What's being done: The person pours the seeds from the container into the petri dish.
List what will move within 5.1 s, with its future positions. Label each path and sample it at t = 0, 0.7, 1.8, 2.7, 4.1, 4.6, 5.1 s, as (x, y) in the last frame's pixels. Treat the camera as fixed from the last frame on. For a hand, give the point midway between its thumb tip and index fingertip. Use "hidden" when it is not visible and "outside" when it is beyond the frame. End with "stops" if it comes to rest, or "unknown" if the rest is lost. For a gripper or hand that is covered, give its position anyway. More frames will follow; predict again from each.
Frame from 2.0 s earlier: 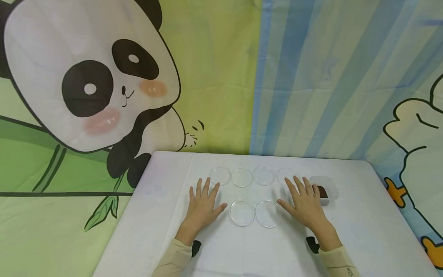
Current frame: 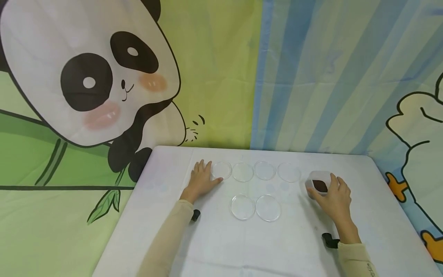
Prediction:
clear plastic seed container: (319, 184) (321, 183) (300, 171) (263, 159) (236, 158) stops
right hand: (321, 182) (326, 185) (303, 170) (263, 159) (234, 158) stops

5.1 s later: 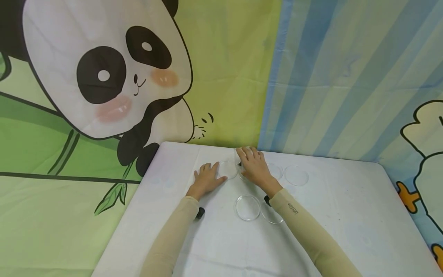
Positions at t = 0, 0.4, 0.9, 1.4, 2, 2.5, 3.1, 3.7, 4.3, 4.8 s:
clear plastic seed container: (242, 160) (242, 160) (241, 160) (241, 160) (241, 160) (241, 160) (240, 161) (243, 159) (259, 160) (277, 162)
right hand: (239, 160) (237, 160) (236, 161) (236, 161) (236, 161) (236, 160) (236, 162) (243, 158) (263, 159) (283, 162)

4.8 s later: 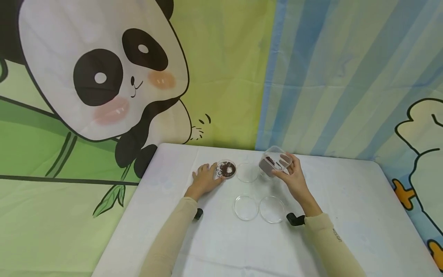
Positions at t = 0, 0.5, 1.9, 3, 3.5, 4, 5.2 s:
clear plastic seed container: (274, 162) (305, 164) (333, 179) hidden (331, 179) stops
right hand: (280, 162) (311, 165) (340, 176) (308, 166) (271, 164) (250, 171) (247, 171)

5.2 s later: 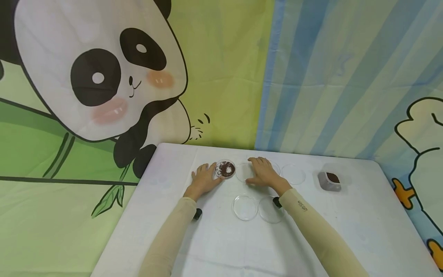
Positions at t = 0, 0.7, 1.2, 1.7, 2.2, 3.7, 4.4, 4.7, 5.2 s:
clear petri dish lid: (246, 172) (241, 166) (233, 162) (228, 162) (226, 164) (222, 167) stops
right hand: (246, 170) (240, 163) (232, 160) (227, 160) (224, 161) (217, 166) (222, 162) (233, 163) (259, 174)

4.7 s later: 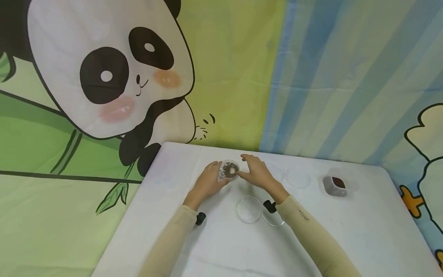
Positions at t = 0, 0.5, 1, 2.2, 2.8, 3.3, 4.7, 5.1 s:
clear plastic seed container: (336, 183) (336, 183) (336, 183) (336, 183) (338, 183) (337, 182) (311, 166) (304, 167)
left hand: (224, 171) (235, 181) (242, 184) (266, 169) stops
right hand: (238, 164) (264, 176) (286, 181) (342, 179) (347, 181) (347, 183) (315, 167) (307, 168)

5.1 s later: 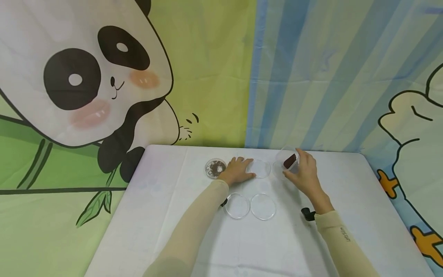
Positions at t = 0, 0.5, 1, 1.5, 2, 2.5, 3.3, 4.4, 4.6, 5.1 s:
clear plastic seed container: (288, 160) (282, 162) (279, 162) (277, 162) (276, 162) (275, 162) (275, 161) (275, 161) (276, 161) (281, 161)
right hand: (290, 161) (282, 163) (276, 163) (274, 163) (273, 164) (273, 164) (272, 163) (272, 163) (274, 162) (282, 160)

